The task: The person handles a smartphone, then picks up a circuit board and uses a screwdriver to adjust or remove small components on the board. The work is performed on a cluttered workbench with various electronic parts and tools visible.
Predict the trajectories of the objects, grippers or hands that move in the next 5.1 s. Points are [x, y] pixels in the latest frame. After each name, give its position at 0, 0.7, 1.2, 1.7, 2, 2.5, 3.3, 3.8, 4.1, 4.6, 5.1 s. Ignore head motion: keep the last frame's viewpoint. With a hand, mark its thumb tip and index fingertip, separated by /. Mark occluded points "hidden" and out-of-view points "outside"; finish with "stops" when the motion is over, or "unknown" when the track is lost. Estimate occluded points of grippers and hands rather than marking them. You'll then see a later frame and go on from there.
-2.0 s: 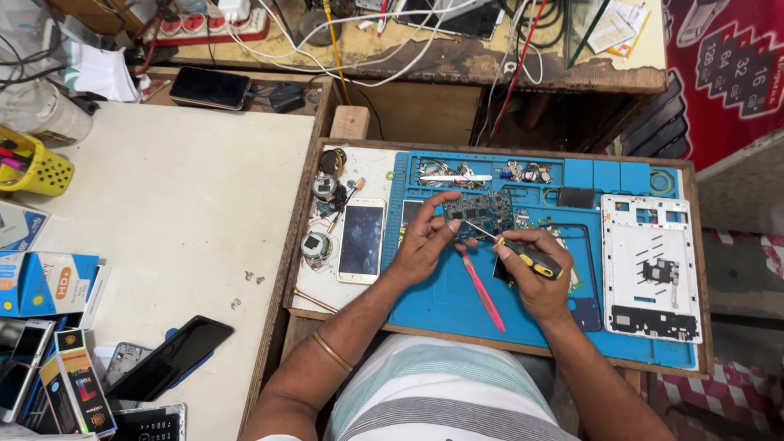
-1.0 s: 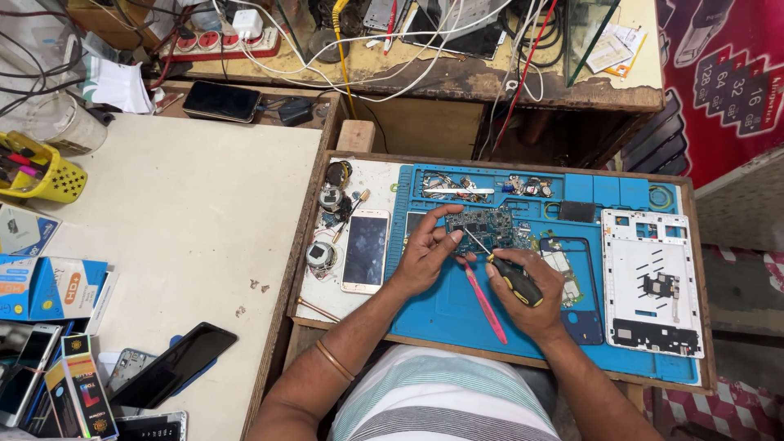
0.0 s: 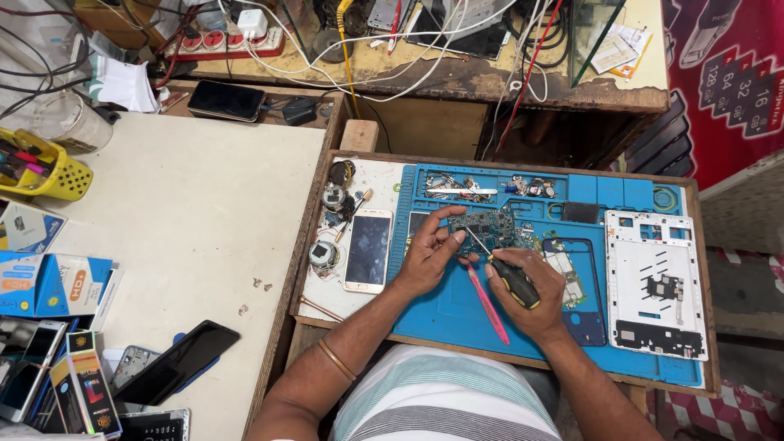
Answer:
black and yellow screwdriver: [505, 269] [507, 271] [508, 274] [510, 270] [517, 265] [518, 261] [521, 261] [520, 263] [517, 266] [527, 262] [508, 274]
left hand: [460, 235]/[465, 210] [465, 247]/[461, 203] [472, 256]/[461, 205] [471, 255]/[465, 207] [470, 249]/[467, 210] [461, 233]/[469, 211] [466, 243]/[467, 208] [472, 265]/[463, 209] [474, 265]/[464, 209] [473, 261]/[466, 210] [455, 236]/[460, 209]
right hand: [490, 273]/[497, 254] [491, 272]/[497, 254] [490, 275]/[498, 257] [494, 272]/[499, 255] [503, 266]/[505, 253] [507, 262]/[506, 250] [507, 261]/[507, 248] [508, 263]/[508, 253] [503, 266]/[504, 253] [513, 261]/[514, 247] [492, 273]/[499, 256]

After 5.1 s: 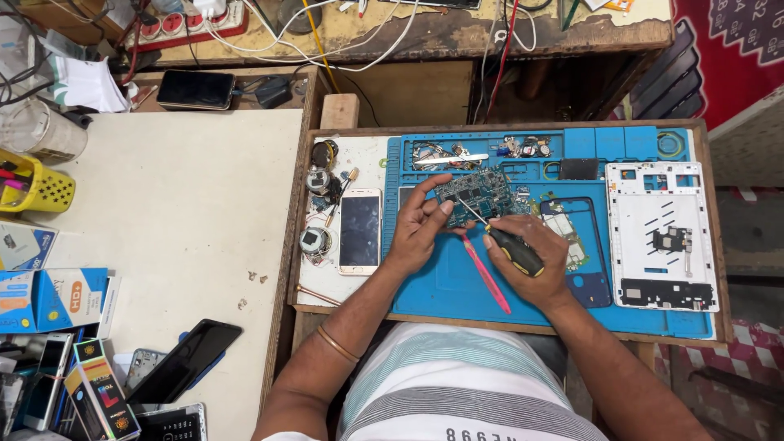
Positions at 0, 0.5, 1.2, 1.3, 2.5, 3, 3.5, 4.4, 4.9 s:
dark teal circuit board: [474, 197] [476, 199] [477, 201] [478, 201] [480, 204] [463, 218] [435, 216] [443, 223] [444, 224]
left hand: [447, 206]/[450, 176] [450, 206]/[452, 175] [455, 212]/[454, 193] [456, 213]/[455, 194] [457, 214]/[458, 196] [452, 212]/[454, 194] [439, 200]/[440, 195] [454, 210]/[453, 199] [447, 210]/[451, 197]

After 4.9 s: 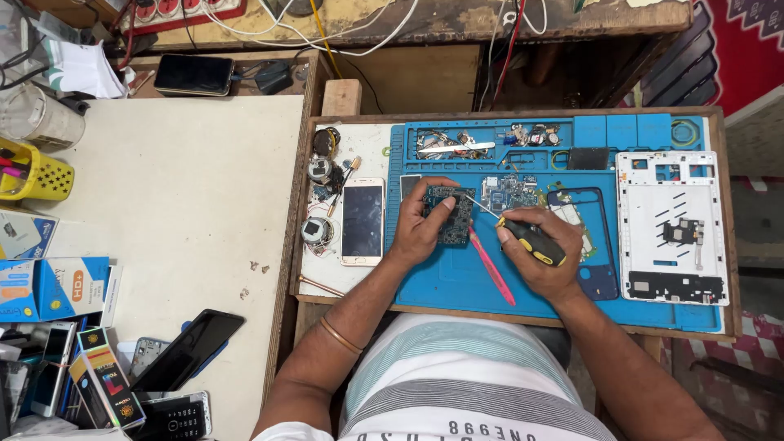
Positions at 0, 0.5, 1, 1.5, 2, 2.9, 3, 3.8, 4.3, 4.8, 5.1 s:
dark teal circuit board: [448, 214] [452, 218] [455, 210] [452, 206] [459, 203] stops
left hand: [452, 201]/[456, 187] [458, 206]/[463, 192] [454, 196]/[456, 182] [451, 193]/[449, 183] [467, 210]/[459, 167] [471, 212]/[462, 169] [470, 211]/[462, 168] [467, 208]/[457, 169] [469, 212]/[459, 172] [466, 208]/[456, 170] [464, 204]/[454, 167]

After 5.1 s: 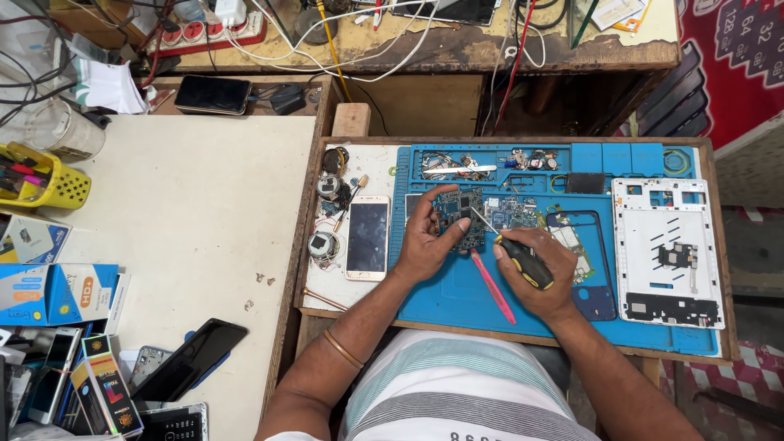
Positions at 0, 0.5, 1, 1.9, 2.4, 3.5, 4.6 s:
dark teal circuit board: [459, 222] [466, 228] [476, 250] [480, 226] [486, 223] [485, 216] [447, 212]
black and yellow screwdriver: [513, 250] [529, 246] [525, 248] [539, 238] [546, 234] [543, 233] [526, 250]
left hand: [466, 224]/[457, 188] [466, 226]/[468, 208] [480, 251]/[480, 237] [487, 255]/[469, 200] [492, 260]/[470, 195] [479, 246]/[453, 175] [468, 234]/[451, 186]
right hand: [498, 251]/[504, 232] [510, 245]/[518, 228] [504, 247]/[510, 232] [515, 234]/[522, 221] [522, 230]/[530, 217] [519, 231]/[527, 217] [509, 247]/[512, 231]

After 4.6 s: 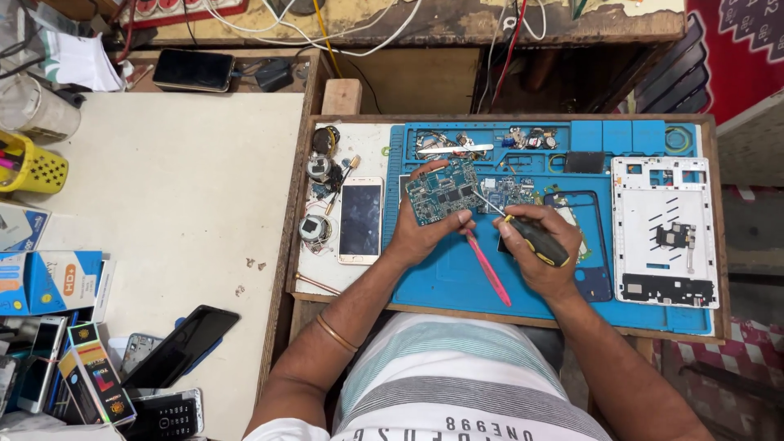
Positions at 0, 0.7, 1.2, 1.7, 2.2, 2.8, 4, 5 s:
black and yellow screwdriver: [523, 230] [519, 229] [520, 228] [523, 228] [537, 219] [522, 225] [535, 217] [519, 226]
left hand: [464, 214]/[446, 165] [464, 216]/[441, 168] [467, 217]/[441, 168] [471, 223]/[445, 171] [470, 221]/[452, 169] [458, 203]/[456, 166] [456, 205]/[461, 191] [467, 217]/[443, 165]
right hand: [505, 228]/[508, 211] [502, 227]/[504, 211] [501, 227]/[504, 212] [505, 226]/[504, 212] [519, 214]/[525, 203] [501, 226]/[508, 210] [523, 214]/[521, 203] [503, 226]/[509, 209]

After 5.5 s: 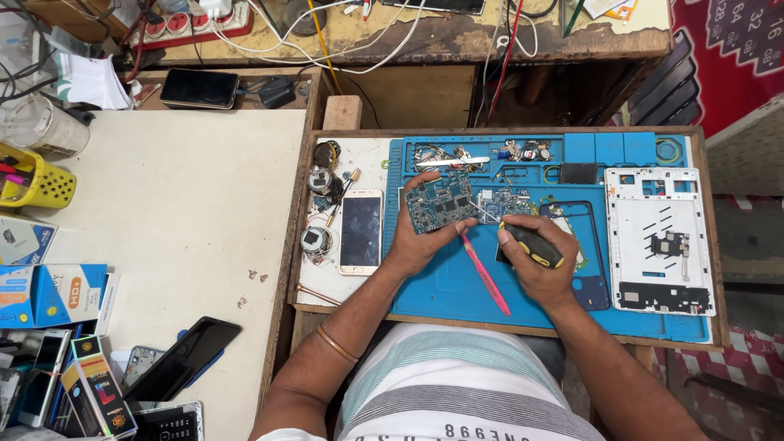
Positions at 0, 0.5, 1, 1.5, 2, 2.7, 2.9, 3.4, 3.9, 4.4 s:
dark teal circuit board: [441, 202] [445, 205] [448, 209] [441, 204] [439, 202] [446, 208] [450, 214] [457, 220] [438, 205] [430, 193]
black and yellow screwdriver: [518, 235] [514, 239] [509, 242] [516, 236] [525, 228] [532, 217] [531, 214] [519, 219] [517, 223] [514, 250]
left hand: [463, 226]/[438, 176] [466, 226]/[441, 179] [468, 230]/[444, 183] [464, 226]/[437, 178] [462, 223]/[435, 176] [464, 234]/[446, 184] [466, 240]/[452, 187] [469, 251]/[462, 194] [450, 228]/[444, 168] [407, 187]/[449, 184]
right hand: [502, 235]/[506, 220] [498, 240]/[502, 224] [494, 244]/[499, 225] [499, 238]/[502, 222] [514, 227]/[513, 215] [518, 219]/[521, 202] [515, 219]/[521, 197] [503, 225]/[505, 204] [501, 228]/[502, 208] [504, 251]/[496, 234]

